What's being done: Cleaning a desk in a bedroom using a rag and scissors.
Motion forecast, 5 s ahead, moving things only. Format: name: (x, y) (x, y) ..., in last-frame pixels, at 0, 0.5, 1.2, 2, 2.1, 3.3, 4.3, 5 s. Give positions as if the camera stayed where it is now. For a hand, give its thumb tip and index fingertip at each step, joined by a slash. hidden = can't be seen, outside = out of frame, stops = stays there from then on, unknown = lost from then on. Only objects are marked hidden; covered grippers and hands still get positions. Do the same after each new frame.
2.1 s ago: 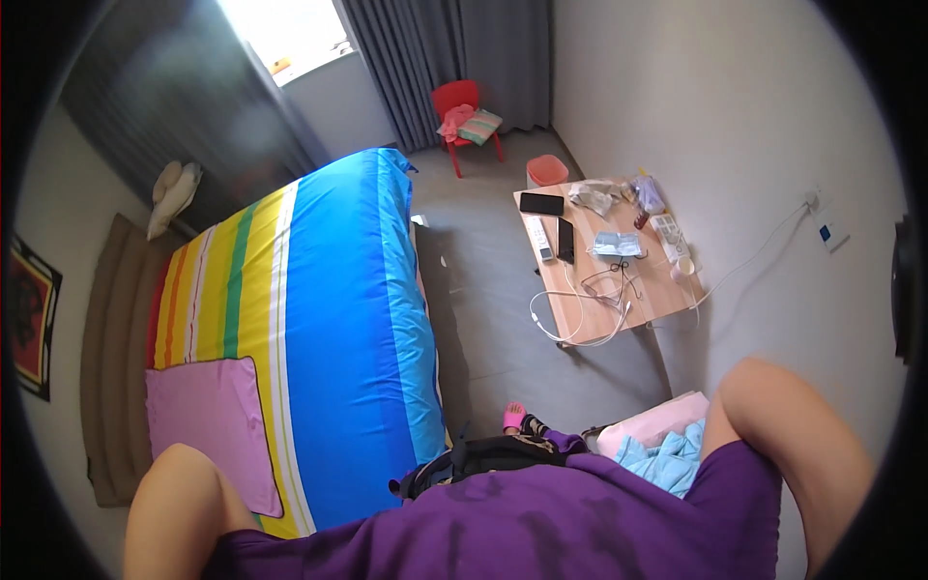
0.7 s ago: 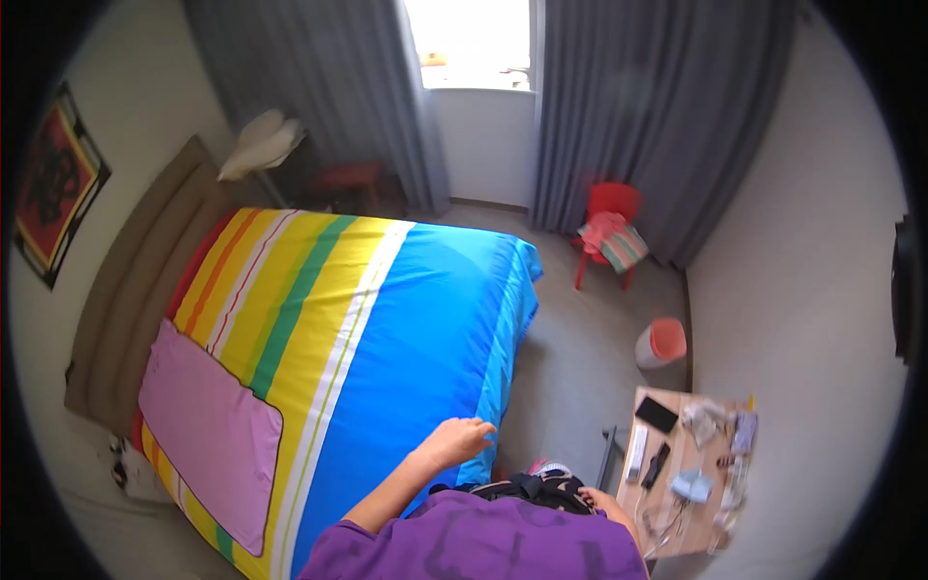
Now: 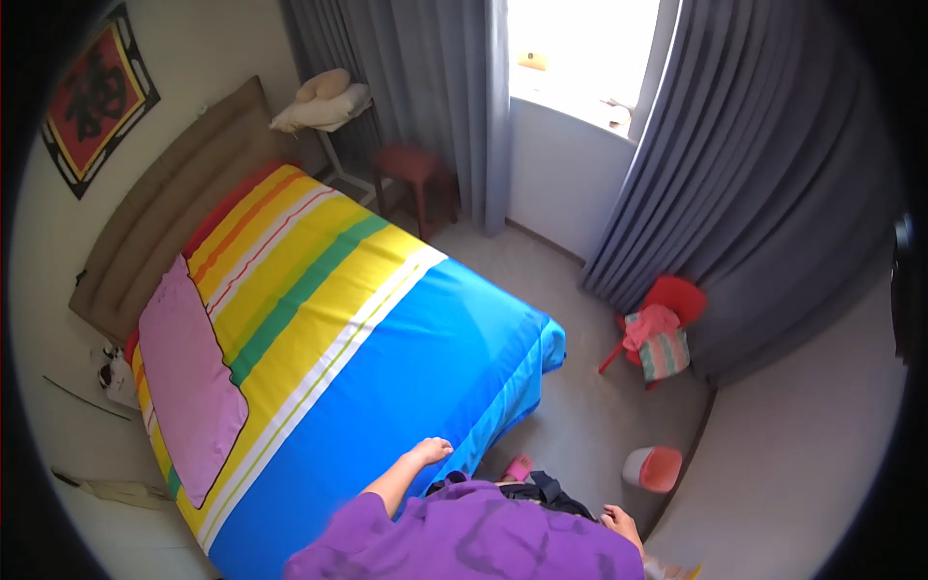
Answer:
gray pleated curtain: (420, 87) (420, 87) (420, 87) (420, 87) (420, 87) (454, 75) (375, 33) (316, 57)
left hand: (452, 451)/(452, 450) (479, 414)/(474, 425) (497, 376)/(499, 393) (516, 346)/(513, 357) (509, 350)/(508, 363) (464, 174)/(451, 178) (409, 92)/(420, 103) (365, 87)/(369, 93)
right hand: (600, 517)/(607, 505) (626, 410)/(623, 404) (636, 321)/(630, 316) (624, 266)/(617, 263) (617, 249)/(611, 246) (491, 106)/(506, 102) (485, 108)/(490, 104) (501, 117)/(501, 117)

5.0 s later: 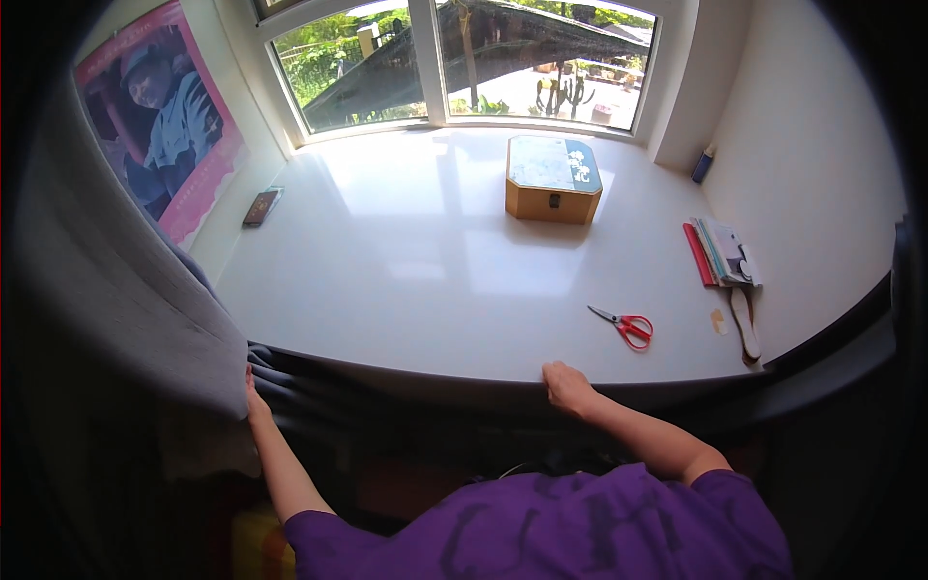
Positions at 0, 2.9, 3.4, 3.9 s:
gray pleated curtain: (130, 304) (235, 328) stops
right hand: (554, 381)/(552, 379) (654, 347)/(656, 347) stops

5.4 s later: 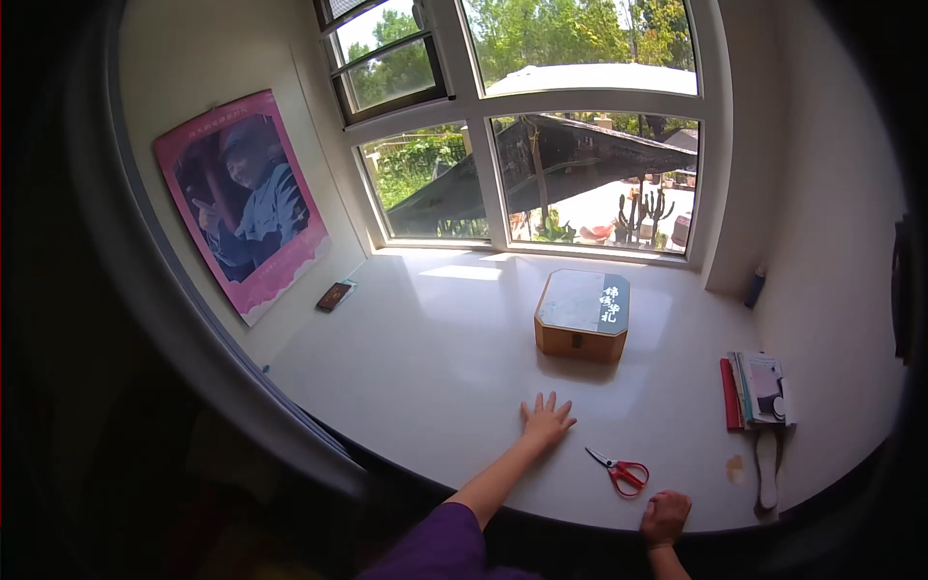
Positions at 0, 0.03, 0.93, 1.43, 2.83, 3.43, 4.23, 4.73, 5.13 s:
left hand: (562, 416)/(555, 399) (576, 425)/(570, 407) (533, 504)/(540, 491) (517, 504)/(536, 494) outside outside outside unknown
right hand: (654, 506)/(657, 504) (652, 506)/(656, 504) (655, 503)/(658, 500) (655, 499)/(656, 494) (639, 577)/(619, 569) unknown

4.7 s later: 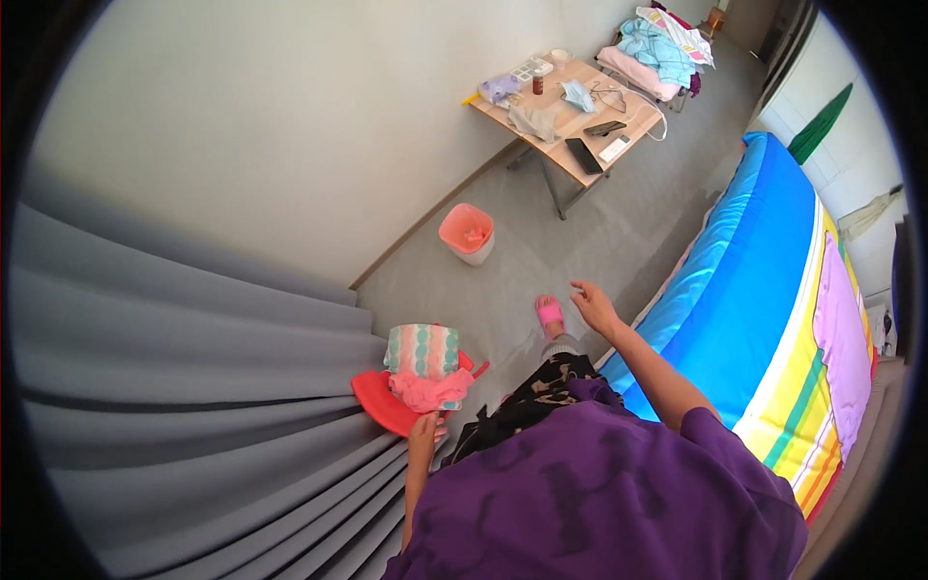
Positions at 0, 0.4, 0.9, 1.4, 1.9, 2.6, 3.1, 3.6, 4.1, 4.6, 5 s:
light gray rag: (532, 123) (532, 123) (532, 123) (534, 120) (457, 221) (500, 475) (505, 505) (515, 533) outside outside outside
left hand: (432, 414)/(439, 414) (438, 387)/(447, 393) (479, 326)/(480, 334) (495, 320)/(496, 326) (458, 299)/(470, 289) (545, 491)/(520, 510) (553, 502)/(534, 499) (545, 563)/(543, 563) outside outside outside
right hand: (571, 295)/(571, 283) (545, 205)/(544, 193) (542, 155)/(540, 154) (540, 106)/(537, 108) (462, 200)/(445, 206) (420, 470)/(425, 470) (455, 567)/(479, 555) (487, 526)/(495, 532) (469, 568)/(464, 579) outside outside

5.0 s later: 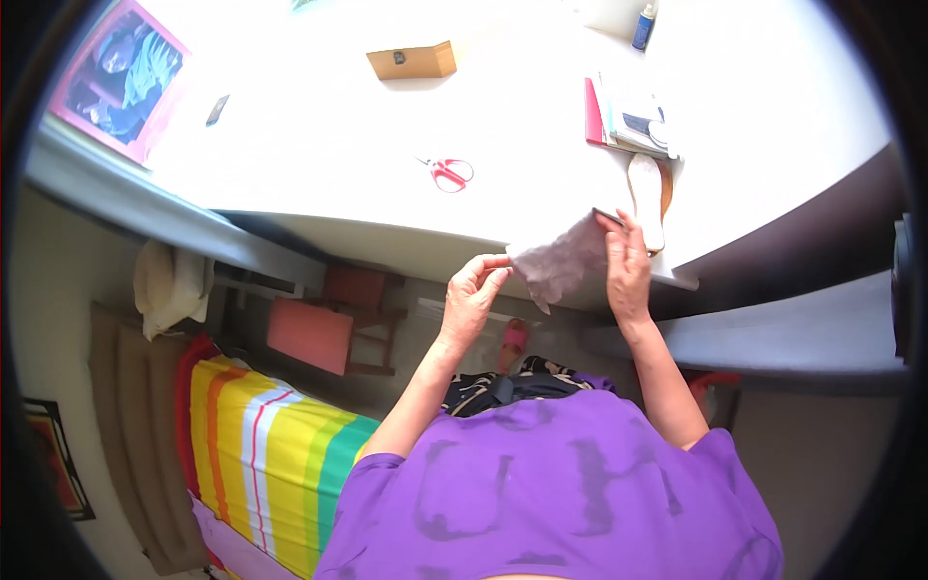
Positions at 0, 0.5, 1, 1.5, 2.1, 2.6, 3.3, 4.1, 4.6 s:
light gray rag: (558, 261) (565, 231) (571, 241) (544, 229) (366, 177) (513, 141) (409, 131) (435, 85) (553, 97)
red-handled scissors: (447, 173) (447, 173) (437, 162) (328, 171) (294, 182) (294, 187) stops
wooden box with blue lid: (412, 52) (412, 52) (412, 52) (412, 52) (412, 52) (412, 52) (412, 52) (476, 16) (498, 10)
left hand: (505, 269)/(509, 266) (462, 213)/(457, 184) (449, 195)/(450, 183) (340, 194)/(343, 184) (307, 200)/(306, 194) (303, 206)/(303, 197) (300, 211)/(301, 204) stops
right hand: (612, 234)/(617, 214) (538, 258)/(558, 218) (550, 241)/(577, 209) (531, 217)/(554, 191) (331, 181)/(342, 155) (554, 128)/(527, 118) (375, 123)/(381, 112) (418, 61)/(433, 54) (571, 81)/(565, 80)

